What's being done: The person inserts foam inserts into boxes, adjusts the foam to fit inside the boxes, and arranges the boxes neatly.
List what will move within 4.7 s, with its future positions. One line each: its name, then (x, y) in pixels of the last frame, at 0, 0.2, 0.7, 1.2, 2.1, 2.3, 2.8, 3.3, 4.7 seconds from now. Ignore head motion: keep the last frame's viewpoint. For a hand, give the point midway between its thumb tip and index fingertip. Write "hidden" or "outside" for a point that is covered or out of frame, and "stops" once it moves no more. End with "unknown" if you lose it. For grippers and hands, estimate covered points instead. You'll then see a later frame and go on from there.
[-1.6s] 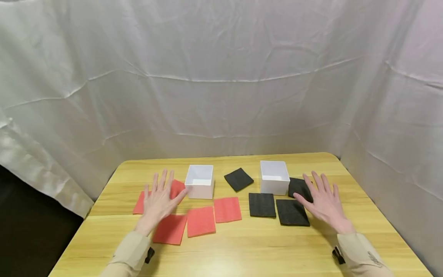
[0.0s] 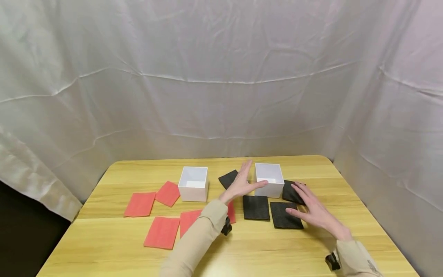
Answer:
black foam square: (286, 215) (286, 215) (286, 215) (286, 215) (286, 215) (286, 215) (286, 215) (286, 214) (289, 202)
right hand: (290, 197) (290, 196) (287, 199) (286, 205) (286, 213) (286, 213) (285, 213) (284, 210) (294, 193)

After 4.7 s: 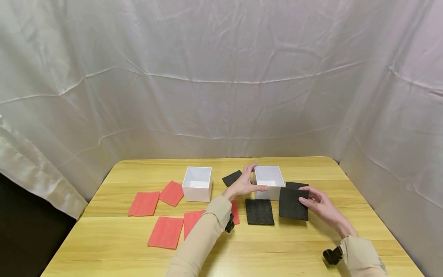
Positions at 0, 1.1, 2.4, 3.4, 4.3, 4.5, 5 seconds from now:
black foam square: (293, 204) (294, 182) (276, 171) (269, 173) stops
right hand: (299, 195) (301, 174) (283, 163) (277, 164) (276, 166) stops

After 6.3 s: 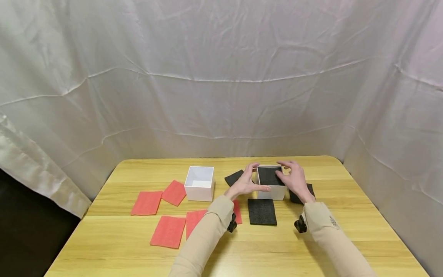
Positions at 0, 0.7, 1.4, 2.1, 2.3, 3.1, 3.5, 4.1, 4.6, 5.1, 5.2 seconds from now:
right hand: (278, 166) (269, 178) (272, 181) (272, 179) (273, 177) (282, 174) (293, 173) (305, 177) (307, 179) (307, 182) (306, 183)

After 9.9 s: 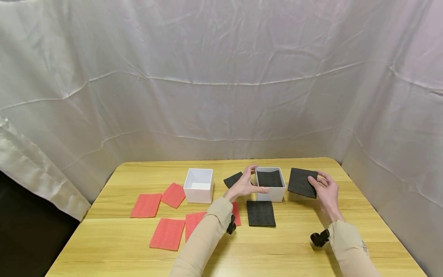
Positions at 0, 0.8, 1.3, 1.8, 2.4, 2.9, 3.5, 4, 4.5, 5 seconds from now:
black foam square: (302, 182) (296, 175) (287, 173) (280, 173) (275, 174) (272, 174) stops
right hand: (313, 173) (305, 166) (296, 164) (289, 163) (283, 163) (280, 163) (278, 165) stops

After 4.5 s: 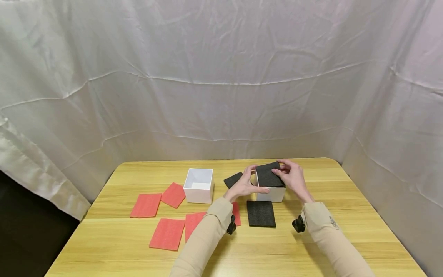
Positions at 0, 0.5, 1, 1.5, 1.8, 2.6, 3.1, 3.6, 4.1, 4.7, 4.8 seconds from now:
right hand: (276, 165) (278, 168) (278, 170) (277, 171) (274, 178) stops

